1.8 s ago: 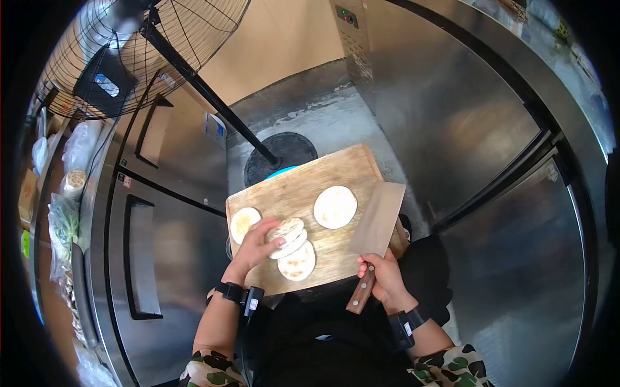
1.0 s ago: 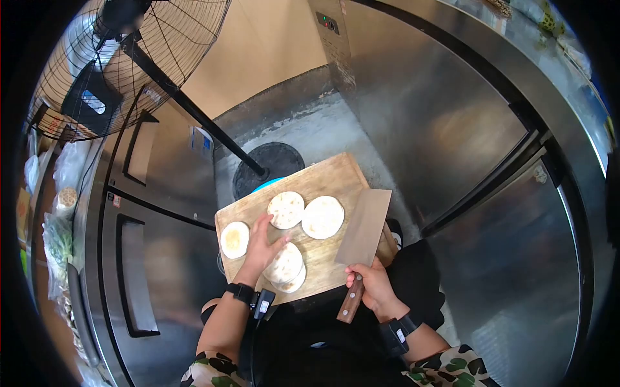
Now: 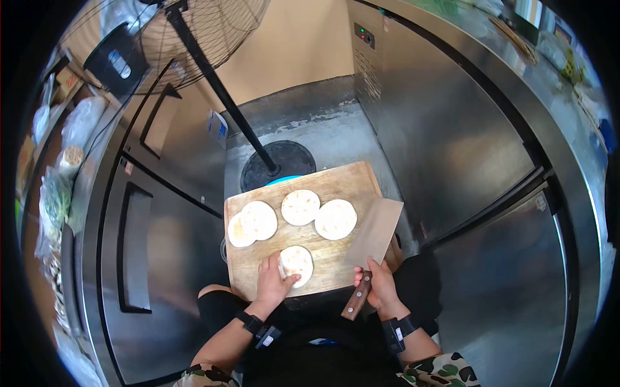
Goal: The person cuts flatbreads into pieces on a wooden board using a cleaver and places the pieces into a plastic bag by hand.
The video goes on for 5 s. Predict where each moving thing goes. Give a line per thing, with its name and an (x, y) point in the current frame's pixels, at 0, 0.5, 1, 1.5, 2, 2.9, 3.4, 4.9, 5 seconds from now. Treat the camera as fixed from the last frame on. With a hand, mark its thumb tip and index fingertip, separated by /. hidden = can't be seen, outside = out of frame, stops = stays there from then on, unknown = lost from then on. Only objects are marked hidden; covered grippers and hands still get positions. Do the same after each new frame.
cleaver with wooden handle: (371, 249) (318, 262) (298, 268) (306, 269) (306, 269) (309, 273) (306, 267) (308, 269) (296, 257)
round flatbread: (295, 265) (275, 265) (267, 264) (269, 263) (272, 260) (275, 259) (275, 249) (280, 261) (280, 261)
left hand: (292, 275)/(279, 254) (298, 276)/(270, 250) (296, 275)/(270, 252) (293, 267)/(276, 251) (285, 259)/(277, 252) stops
right hand: (369, 257)/(364, 257) (338, 295)/(339, 285) (321, 294)/(321, 286) (325, 298)/(325, 289) (323, 298)/(328, 290) (328, 300)/(333, 294) (322, 295)/(326, 289) (337, 298)/(333, 289) (326, 287)/(323, 277)

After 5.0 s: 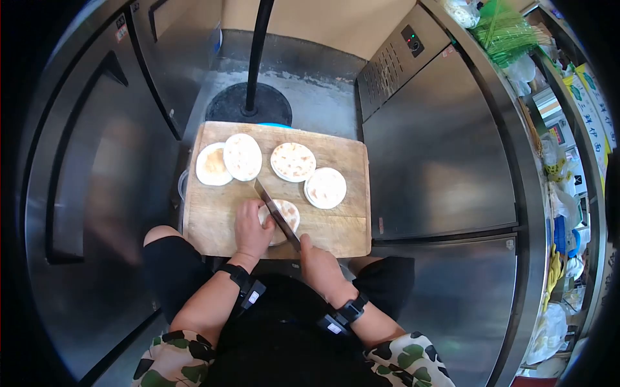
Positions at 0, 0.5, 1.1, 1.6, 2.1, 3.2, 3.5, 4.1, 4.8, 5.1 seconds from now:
cleaver with wooden handle: (280, 218) (298, 222) (280, 234) (279, 230) (270, 226) (284, 224) (263, 233) (262, 231) (254, 214) (328, 232)
round flatbread: (279, 221) (261, 232) (263, 224) (266, 218) (271, 216) (256, 227) (245, 227) (256, 225) (249, 229) (257, 199)
left hand: (268, 217)/(261, 203) (254, 241)/(255, 212) (269, 239)/(255, 213) (262, 224)/(255, 213) (262, 226)/(255, 215) (251, 222)/(247, 211) (248, 230)/(240, 223) (250, 227)/(242, 221) (251, 233)/(241, 219) (260, 211)/(258, 191)
right hand: (307, 258)/(307, 247) (314, 259)/(322, 252) (298, 270)/(304, 261) (300, 271)/(302, 263) (291, 259)/(293, 254) (302, 262)/(309, 254) (288, 272)/(294, 265) (290, 273)/(288, 262) (281, 251)/(283, 239) (336, 274)/(344, 267)

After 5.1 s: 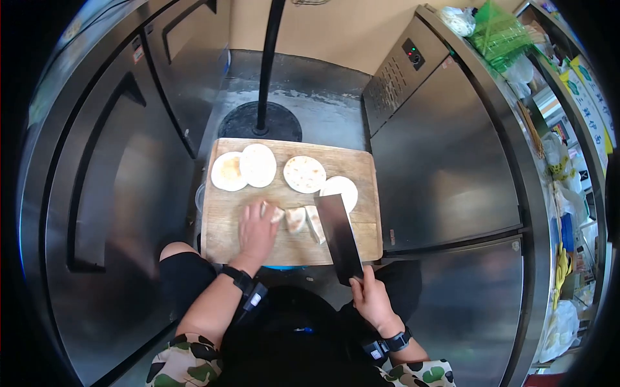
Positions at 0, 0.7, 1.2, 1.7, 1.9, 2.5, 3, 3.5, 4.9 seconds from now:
cleaver with wooden handle: (341, 243) (294, 252) (279, 249) (271, 242) (252, 222) (372, 239) (357, 243) (269, 242) (243, 222)
round flatbread: (273, 213) (265, 239) (262, 240) (266, 237) (266, 237) (318, 223) (311, 240) (249, 243) (254, 233)
left hand: (276, 225)/(274, 205) (267, 249)/(261, 238) (262, 242)/(254, 233) (263, 242)/(254, 237) (265, 243)/(255, 235) (309, 231)/(307, 208) (298, 260)/(311, 246) (249, 256)/(240, 239) (253, 253)/(242, 236)
right hand: (350, 282)/(357, 275) (316, 286)/(321, 278) (305, 282)/(309, 274) (295, 271)/(294, 263) (280, 255)/(281, 247) (371, 282)/(378, 276) (361, 285)/(367, 277) (292, 278)/(298, 269) (270, 255)/(268, 242)

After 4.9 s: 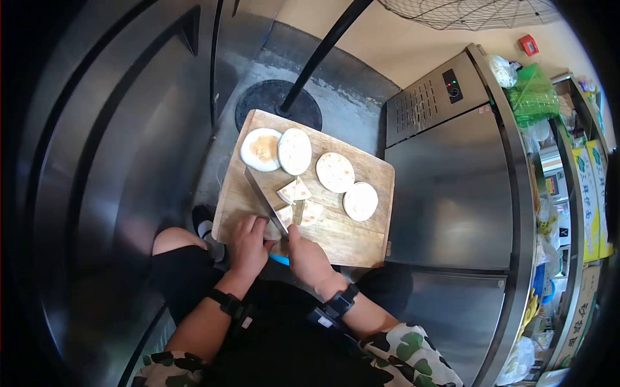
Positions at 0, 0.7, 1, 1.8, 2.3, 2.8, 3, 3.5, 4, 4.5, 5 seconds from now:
cleaver with wooden handle: (270, 209) (286, 234) (282, 233) (273, 215) (360, 263) (358, 271) (360, 257) (334, 256) (308, 258) (301, 258) (287, 247)
wooden cutting board: (306, 190) (306, 190) (306, 190) (306, 190) (308, 205) (299, 197) (295, 202) stops
round flatbread: (277, 223) (268, 225) (267, 227) (265, 218) (285, 225) (285, 225) (285, 225) (290, 232) (281, 241) stops
left hand: (273, 243)/(267, 224) (268, 230)/(260, 222) (267, 228)/(260, 221) (251, 215)/(247, 208) (257, 256)/(249, 258) (229, 239)/(227, 233) (226, 241)/(227, 240) (299, 249)/(297, 229) (285, 254)/(282, 236) stops
right hand: (293, 249)/(294, 236) (303, 274)/(310, 264) (300, 272)/(306, 265) (290, 249)/(291, 233) (350, 299)/(355, 294) (350, 302)/(356, 293) (354, 290)/(359, 283) (341, 290)/(349, 283) (327, 294)/(332, 286) (333, 295)/(330, 286) (318, 280)/(316, 270)

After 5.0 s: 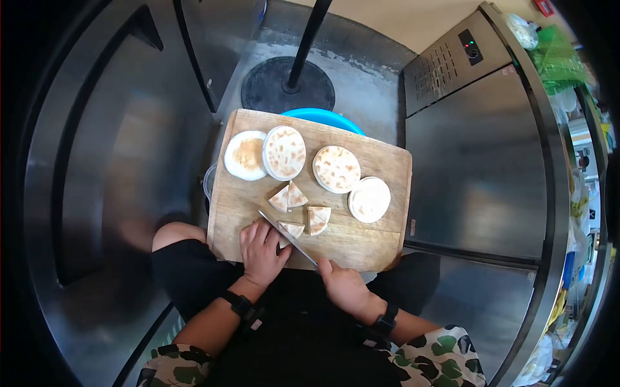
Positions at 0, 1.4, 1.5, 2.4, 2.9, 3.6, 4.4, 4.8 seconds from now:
cleaver with wooden handle: (292, 242) (447, 258) (448, 257) (441, 259) (420, 214) (401, 213) (392, 218) (392, 218)
clear plastic bag: hidden hidden hidden hidden hidden hidden (300, 334) (264, 327)
round flatbread: (290, 232) (320, 215) (320, 215) (329, 212) (305, 215) stops
left hand: (289, 245)/(280, 232) (297, 182)/(301, 171) (305, 189)/(309, 178) (334, 229)/(336, 208) (265, 328)/(266, 305) unknown
right hand: (326, 276)/(324, 265) (441, 281)/(442, 260) (442, 282)/(444, 259) (429, 289)/(431, 274) (406, 237)/(415, 223) (373, 234)/(379, 219) (313, 274)/(312, 259) (308, 277)/(299, 259)

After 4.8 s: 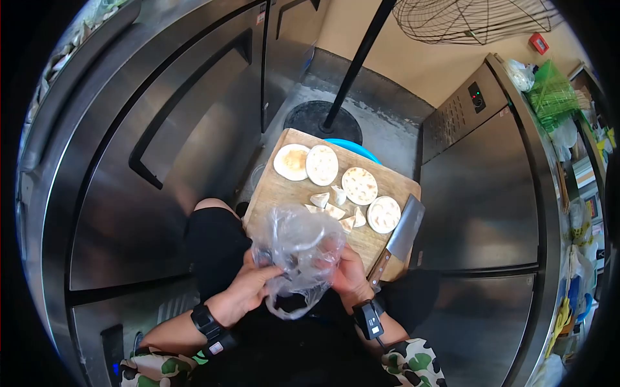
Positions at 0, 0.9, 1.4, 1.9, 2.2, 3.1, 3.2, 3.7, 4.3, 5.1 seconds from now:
clear plastic bag: (296, 253) (308, 268) (289, 262) (290, 254) (279, 252) (274, 240) (275, 241) (276, 240) (261, 229) (268, 230)
round flatbread: (334, 210) (334, 210) (334, 210) (334, 210) (334, 210) (326, 198) (327, 199) (327, 200) (269, 222) (277, 214)
left hand: (282, 269)/(270, 247) (248, 244)/(261, 232) (258, 243)/(263, 223) (259, 223)/(263, 203) (258, 212)/(259, 210) (242, 197)/(249, 201) (243, 198)/(248, 201) (243, 197)/(248, 200) (232, 191)/(237, 194) (235, 194)/(241, 195)
right hand: (331, 246)/(326, 231) (345, 267)/(342, 253) (333, 235)/(336, 207) (353, 229)/(354, 215) (312, 258)/(311, 236) (306, 228)/(309, 203) (305, 228)/(307, 204) (316, 210)/(320, 193) (277, 224)/(273, 200) (309, 214)/(310, 196)

